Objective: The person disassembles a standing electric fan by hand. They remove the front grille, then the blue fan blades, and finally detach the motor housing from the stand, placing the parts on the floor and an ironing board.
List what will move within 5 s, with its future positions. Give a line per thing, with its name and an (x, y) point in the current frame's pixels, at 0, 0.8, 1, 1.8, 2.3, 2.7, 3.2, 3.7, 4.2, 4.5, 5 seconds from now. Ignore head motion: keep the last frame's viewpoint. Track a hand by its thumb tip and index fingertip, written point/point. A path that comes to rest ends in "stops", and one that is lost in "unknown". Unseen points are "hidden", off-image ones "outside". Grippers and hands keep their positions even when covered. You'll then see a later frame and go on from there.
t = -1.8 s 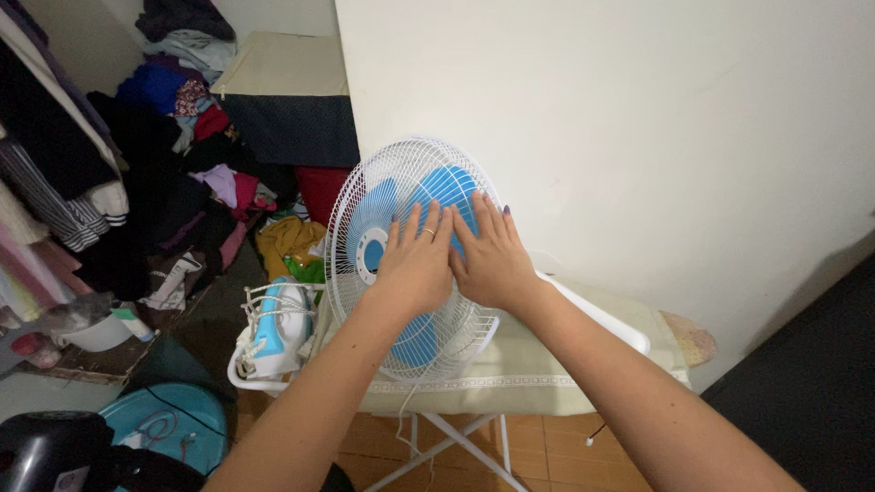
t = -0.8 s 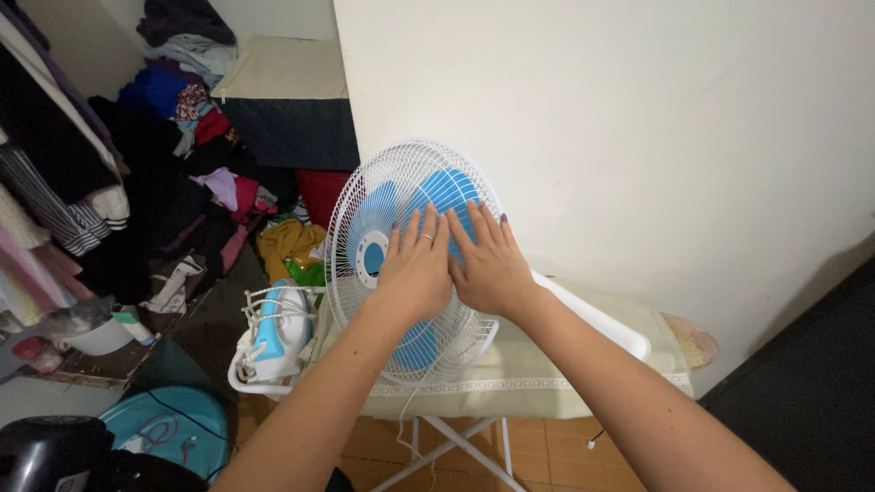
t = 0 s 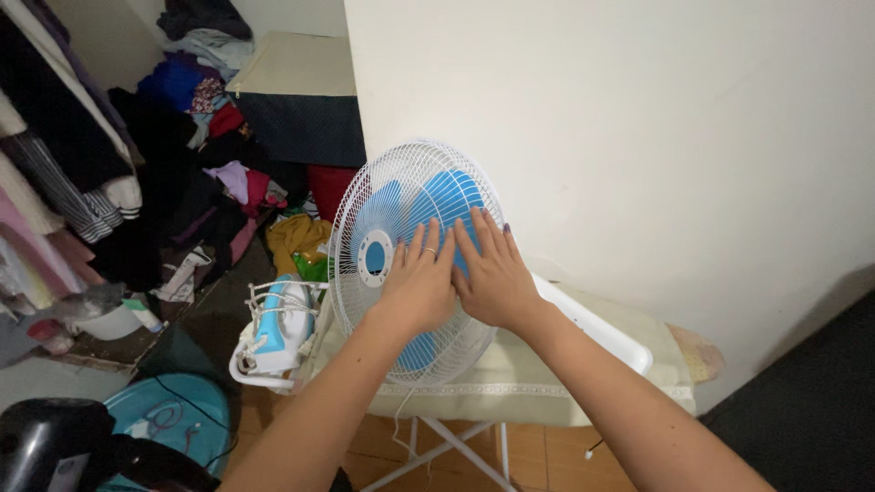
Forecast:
white wire front fan grille: (391, 260) (391, 260) (391, 260) (400, 275) (397, 277) (395, 279) (396, 279) (393, 276) (404, 286) (401, 278) (399, 273)
white electric fan with blue blades: (432, 271) (432, 271) (432, 271) (443, 288) (439, 292) (436, 294) (437, 294) (435, 291) (446, 298) (445, 294) (442, 290)
left hand: (447, 281)/(446, 227) (448, 222)/(443, 183) (447, 200)/(443, 161) (422, 153)/(432, 150) (425, 154)/(432, 151) (425, 156)/(431, 150) (422, 156)/(431, 155) (421, 158)/(430, 157) (427, 157)/(435, 159) (426, 146)/(431, 151) (430, 143)/(429, 153)
right hand: (455, 270)/(460, 223) (452, 210)/(457, 168) (448, 179)/(460, 144) (429, 153)/(454, 160) (435, 150)/(456, 162) (431, 148)/(457, 160) (435, 151)/(446, 154) (431, 152)/(443, 155) (461, 154)/(473, 163) (452, 148)/(462, 160) (437, 162)/(458, 172)

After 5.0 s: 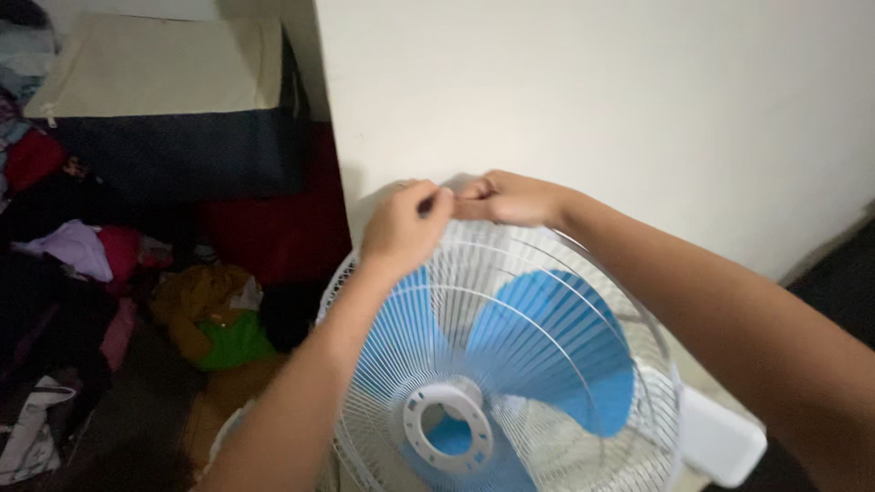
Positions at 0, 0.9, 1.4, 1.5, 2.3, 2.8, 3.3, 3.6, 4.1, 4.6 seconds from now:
white wire front fan grille: (462, 403) (453, 396) (450, 396) (451, 394) (428, 374) (436, 395) (435, 391) (441, 384) (451, 385) (470, 402)
white electric fan with blue blades: (503, 390) (495, 382) (493, 385) (493, 383) (476, 378) (487, 385) (486, 382) (489, 375) (497, 374) (512, 390)
left hand: (448, 191)/(439, 200) (449, 190)/(442, 202) (447, 184)/(441, 200) (460, 194)/(453, 200) (636, 316)/(613, 325) (593, 269)/(568, 279) (616, 283)/(578, 295) (628, 283)/(594, 291) (623, 280)/(597, 287) (620, 258)/(602, 266)
right hand: (453, 212)/(487, 222) (480, 199)/(505, 207) (488, 183)/(501, 211) (525, 159)/(520, 210) (612, 359)/(626, 393) (685, 404)/(685, 435) (593, 325)/(597, 351) (581, 314)/(585, 330) (599, 320)/(628, 345) (639, 338)/(619, 368)

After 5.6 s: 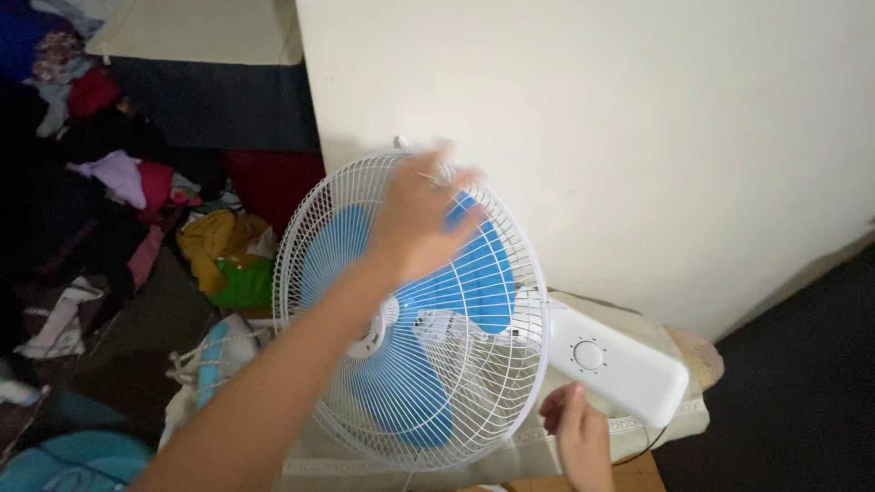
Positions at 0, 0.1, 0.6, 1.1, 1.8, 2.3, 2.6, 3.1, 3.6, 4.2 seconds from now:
white wire front fan grille: (383, 317) (383, 317) (388, 315) (449, 332) (458, 332) (456, 325) (441, 319) (446, 319) (473, 328) (462, 336)
white electric fan with blue blades: (431, 320) (431, 320) (436, 315) (492, 318) (492, 318) (482, 302) (468, 300) (473, 305) (498, 312) (489, 324)
left hand: (478, 217)/(473, 181) (422, 186)/(406, 148) (301, 204)/(313, 227) (339, 210)/(321, 226) (344, 220)/(328, 230) (329, 259)/(341, 258) (329, 274)/(338, 277) (335, 272)/(344, 271) (329, 279)/(333, 290) (568, 351)/(583, 338)
right hand: (571, 396)/(546, 415) (594, 394)/(556, 413) (646, 375)/(636, 375) (667, 340)/(660, 343) (638, 202)/(644, 187) (350, 196)/(373, 194) (347, 193)/(369, 194) (352, 206)/(370, 198) (467, 256)/(464, 227) (615, 456)/(595, 458)

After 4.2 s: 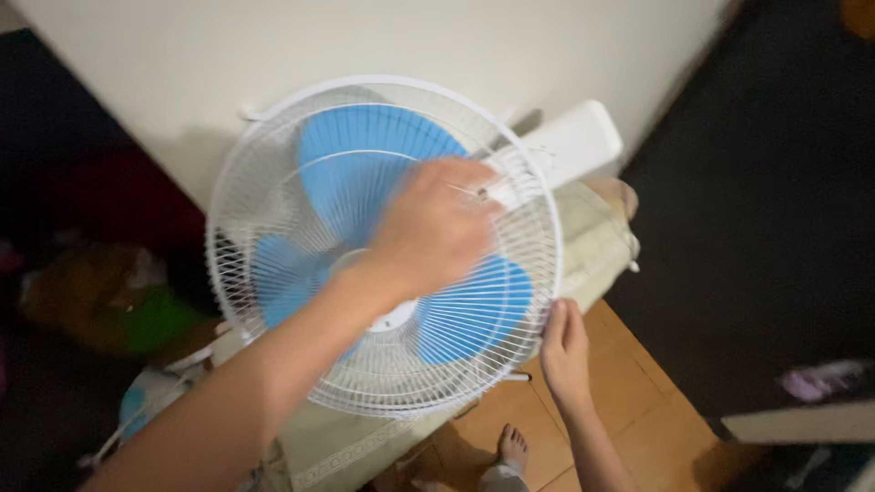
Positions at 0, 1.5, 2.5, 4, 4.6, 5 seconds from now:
white wire front fan grille: (380, 273) (346, 279) (355, 270) (372, 238) (379, 241) (377, 255)
white electric fan with blue blades: (403, 249) (395, 241) (387, 241) (404, 225) (407, 220) (405, 230)
left hand: (481, 239)/(489, 221) (542, 294)/(534, 283) (412, 418)/(406, 436) (443, 389)/(458, 382) (429, 396)/(453, 397) (433, 391)/(467, 388)
right hand: (558, 307)/(544, 316) (538, 327)/(548, 326) (447, 383)/(450, 369) (496, 312)/(474, 309) (499, 318)/(487, 306) (504, 324)/(492, 308)

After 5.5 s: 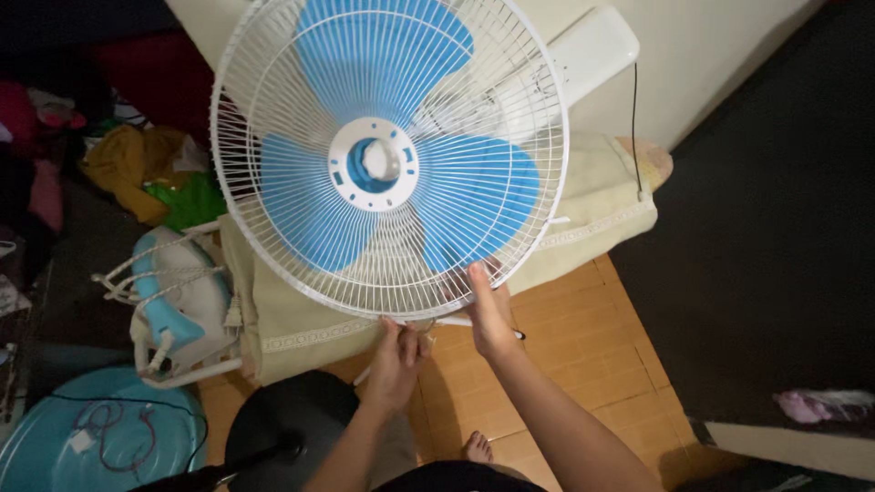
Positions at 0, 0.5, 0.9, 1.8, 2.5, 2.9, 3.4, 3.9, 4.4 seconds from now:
white wire front fan grille: (377, 159) (377, 162) (386, 172) (383, 189) (376, 177) (387, 198) (368, 187) (298, 183) (579, 163)
left hand: (384, 320)/(411, 329) (381, 323)/(402, 349) (374, 334)/(403, 345) (214, 243)/(222, 233) (223, 195)/(207, 181) (384, 239)/(371, 222) (408, 246)/(377, 231) (359, 246)/(317, 236) (612, 306)/(580, 259)
right hand: (474, 268)/(468, 253) (475, 269)/(468, 258) (490, 272)/(481, 256) (512, 246)/(552, 217) (520, 248)/(546, 229) (511, 244)/(560, 221) (520, 245)/(577, 205) (559, 225)/(567, 184) (858, 254)/(824, 230)

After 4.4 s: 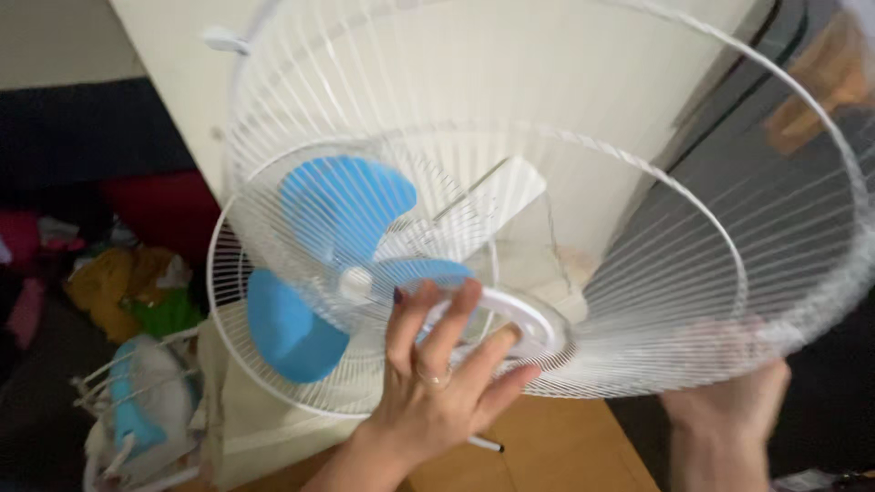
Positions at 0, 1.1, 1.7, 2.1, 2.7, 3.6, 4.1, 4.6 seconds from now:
white wire front fan grille: (520, 260) (652, 386) (712, 461) (659, 476) (589, 455) (598, 471) (584, 459) (584, 459)
left hand: (537, 366)/(509, 330) (556, 378)/(572, 332) (612, 404)/(607, 379) (563, 430)/(560, 416) (519, 452)/(519, 437) (544, 465)/(556, 438) (624, 465)/(642, 449) (643, 362)/(639, 353)
right hand: (750, 325)/(721, 306) outside outside outside outside outside outside/(667, 471) (648, 372)/(651, 334)

